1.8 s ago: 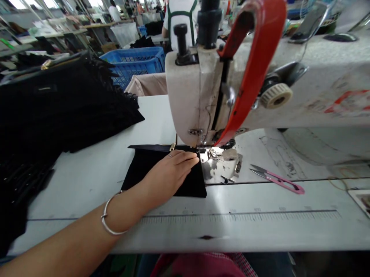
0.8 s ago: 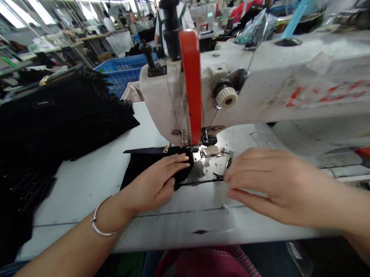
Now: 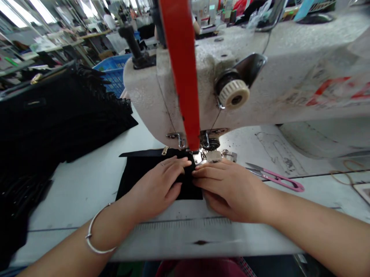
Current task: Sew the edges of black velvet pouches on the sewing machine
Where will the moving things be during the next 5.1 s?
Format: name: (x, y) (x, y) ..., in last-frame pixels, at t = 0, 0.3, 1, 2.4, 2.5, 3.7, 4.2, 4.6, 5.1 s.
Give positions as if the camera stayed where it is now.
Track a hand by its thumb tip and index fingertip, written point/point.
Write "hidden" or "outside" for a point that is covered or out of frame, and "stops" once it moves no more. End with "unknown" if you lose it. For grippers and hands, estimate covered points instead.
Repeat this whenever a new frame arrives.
black velvet zipper pouch: (160, 176) (159, 176) (159, 174) (158, 174) (159, 170) (158, 166) (158, 162) (157, 150) (156, 146)
left hand: (178, 181)/(191, 167) (180, 191)/(198, 168) (180, 188)/(198, 166) (186, 184)/(199, 171) (186, 180)/(197, 169) (188, 184)/(197, 183) (186, 189)/(195, 186) (185, 168)/(193, 170) (184, 157)/(191, 157)
right hand: (206, 193)/(195, 189) (206, 167)/(197, 157) (209, 157)/(207, 154) (206, 196)/(200, 198) (206, 194)/(200, 197) (208, 193)/(203, 193) (208, 194)/(197, 188) (204, 182)/(195, 170) (202, 180)/(195, 166)

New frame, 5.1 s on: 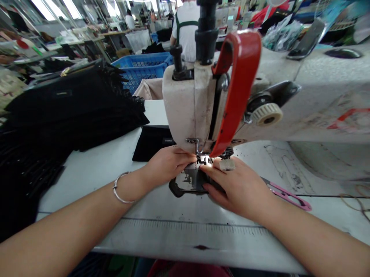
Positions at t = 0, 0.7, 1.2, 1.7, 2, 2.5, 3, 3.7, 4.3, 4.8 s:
black velvet zipper pouch: (165, 145) (160, 188) (185, 213) (179, 206) (176, 203) (177, 208) stops
left hand: (191, 160)/(198, 161) (187, 164)/(195, 165) (183, 180)/(199, 171) (176, 209)/(171, 170) (153, 213)/(136, 176) (152, 233)/(146, 195) (167, 248)/(180, 236) (192, 263)/(202, 259) (192, 265)/(201, 264) (192, 265)/(205, 261)
right hand: (208, 185)/(201, 170) (208, 187)/(202, 174) (210, 186)/(202, 179) (216, 202)/(207, 200) (217, 230)/(199, 203) (202, 246)/(204, 255) (213, 276)/(197, 256) outside/(209, 267) (214, 275)/(206, 270) outside/(206, 272)

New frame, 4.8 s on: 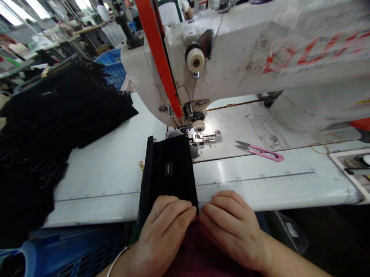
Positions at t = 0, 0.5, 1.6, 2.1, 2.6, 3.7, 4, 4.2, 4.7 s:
black velvet zipper pouch: (169, 177) (168, 176) (166, 156) (166, 140) (161, 128) (158, 161) stops
left hand: (187, 216)/(197, 211) (184, 216)/(193, 213) (181, 190)/(190, 189) (181, 170)/(189, 166) (181, 148)/(188, 146) (178, 149)/(185, 143) (180, 159)/(190, 150) (182, 159)/(190, 150) (191, 178)/(195, 165)
right hand: (205, 221)/(198, 219) (207, 218)/(197, 212) (196, 187)/(190, 191) (195, 171)/(188, 171) (194, 157)/(187, 149) (194, 157)/(188, 156) (199, 158)/(188, 157) (201, 158)/(188, 158) (201, 160)/(192, 161)

